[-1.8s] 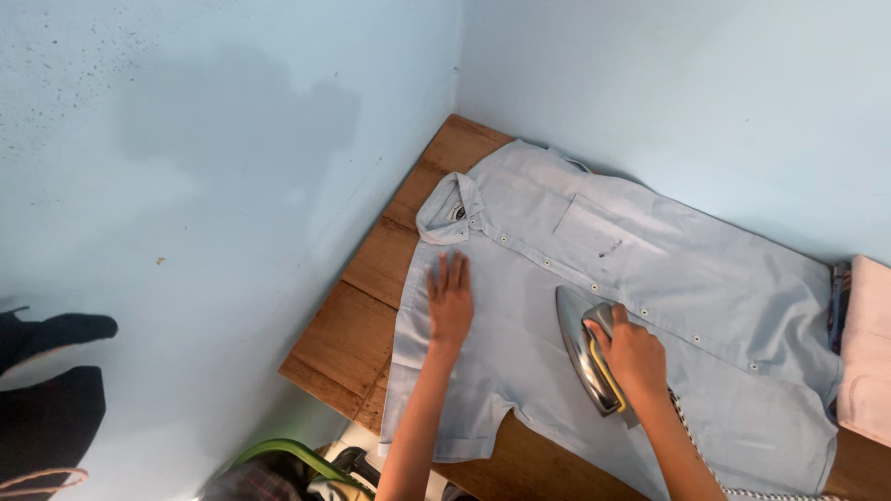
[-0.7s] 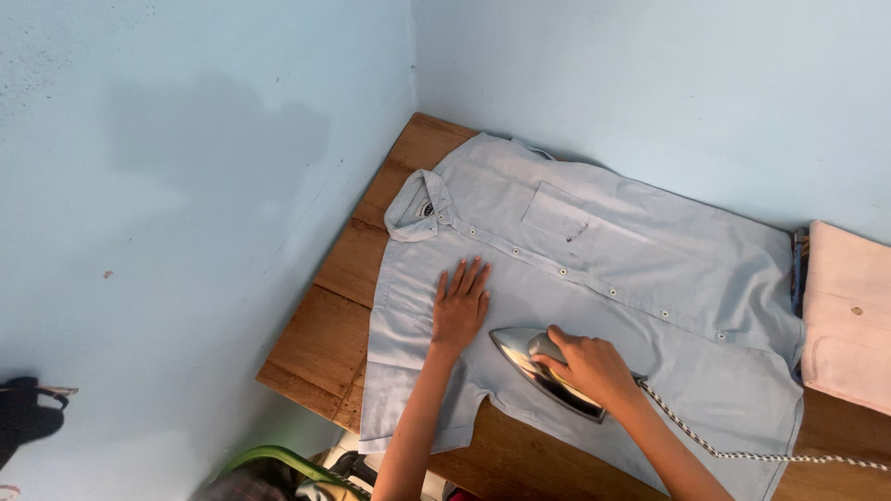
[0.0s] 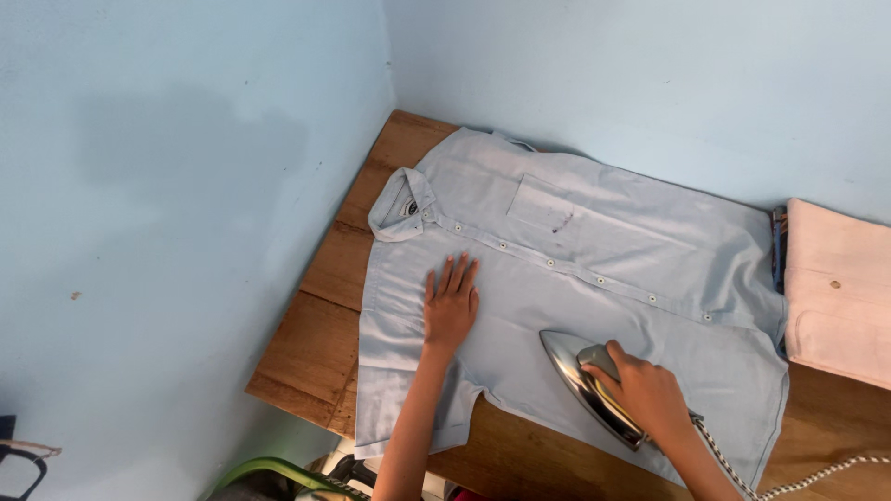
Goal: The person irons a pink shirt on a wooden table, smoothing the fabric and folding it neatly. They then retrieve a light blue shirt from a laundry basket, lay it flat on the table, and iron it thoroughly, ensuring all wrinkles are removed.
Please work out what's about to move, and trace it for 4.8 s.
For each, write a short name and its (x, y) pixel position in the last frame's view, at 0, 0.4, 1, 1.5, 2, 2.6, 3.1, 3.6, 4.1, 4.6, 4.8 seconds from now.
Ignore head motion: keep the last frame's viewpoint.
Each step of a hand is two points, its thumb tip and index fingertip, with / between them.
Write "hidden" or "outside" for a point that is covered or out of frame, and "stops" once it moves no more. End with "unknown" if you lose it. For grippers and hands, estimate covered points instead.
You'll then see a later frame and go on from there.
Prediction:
steel iron with grey handle: (596, 385) (610, 335) (619, 352) (601, 398) (637, 426) (642, 357) (690, 376) (649, 382) (639, 426) (655, 430) (687, 411)
left hand: (475, 291)/(474, 262) (529, 297)/(523, 264) (519, 296)/(519, 266) (516, 298)/(516, 267) (513, 296)/(514, 266) (542, 307)/(534, 275) (569, 316)/(569, 285) (557, 321)/(565, 291) (547, 324)/(556, 294) stops
right hand: (583, 368)/(612, 351) (599, 313)/(629, 296) (605, 340)/(628, 321) (587, 406)/(597, 374) (627, 414)/(646, 386) (632, 333)/(663, 317) (679, 349)/(716, 332) (638, 368)/(663, 344) (623, 430)/(638, 396) (644, 417)/(673, 392) (680, 384)/(721, 389)

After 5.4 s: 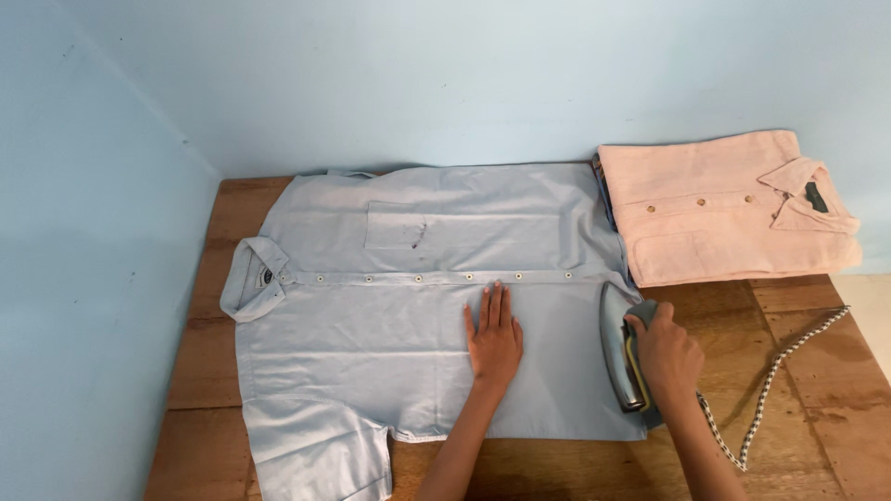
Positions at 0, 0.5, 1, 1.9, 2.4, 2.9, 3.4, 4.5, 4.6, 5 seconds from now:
steel iron with grey handle: (628, 351) (639, 358) (592, 366) (672, 358) (752, 338) (730, 325) stops
light blue shirt: (443, 299) (443, 299) (443, 299) (443, 299) (443, 299) (443, 299) (444, 305) (448, 246) (445, 250) (423, 257)
left hand: (514, 321)/(504, 289) (557, 331)/(551, 297) (490, 323)/(490, 292) (485, 325)/(481, 292) (653, 347)/(650, 304) (577, 350)/(570, 308) (386, 333)/(377, 302) (331, 302)/(324, 280) (314, 326)/(301, 302) (325, 338)/(321, 321)
right hand: (623, 317)/(660, 325) (638, 322)/(673, 332) (585, 346)/(619, 337) (679, 327)/(714, 334) (788, 358)/(797, 358) (756, 382)/(786, 384) (518, 327)/(523, 290) (439, 295)/(430, 272) (386, 364)/(367, 341) (377, 397)/(353, 378)

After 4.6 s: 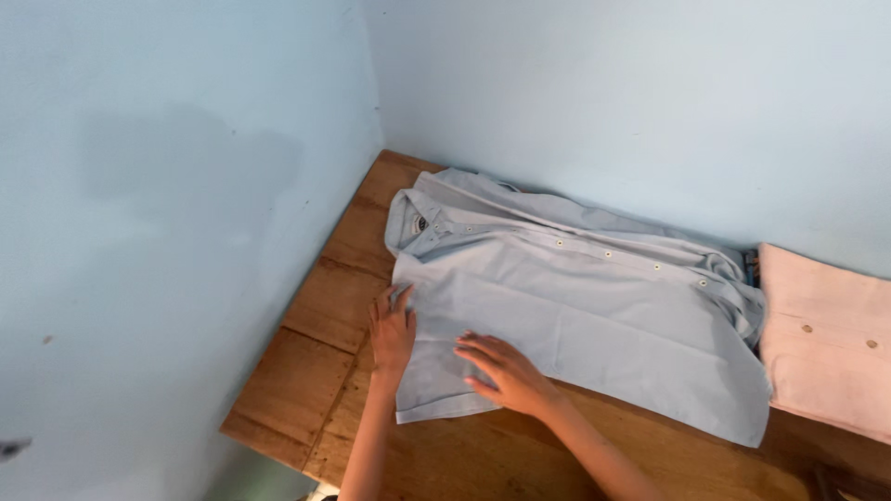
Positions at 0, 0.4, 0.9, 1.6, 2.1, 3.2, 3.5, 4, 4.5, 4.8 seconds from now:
steel iron with grey handle: (849, 487) (849, 487) (849, 487) outside (776, 430) (464, 365) (461, 369) (462, 389) (481, 370) (475, 388)
left hand: (414, 311)/(412, 285) (421, 327)/(423, 310) (451, 329)/(447, 299) (730, 464)/(742, 428) (577, 367)/(581, 338) (407, 311)/(409, 296) stops
right hand: (474, 378)/(464, 347) (451, 405)/(435, 376) (503, 391)/(526, 347) outside (814, 463)/(828, 467) (443, 347)/(469, 338) (438, 352)/(463, 338) (441, 377)/(460, 354) (461, 355)/(489, 346) (457, 381)/(477, 359)

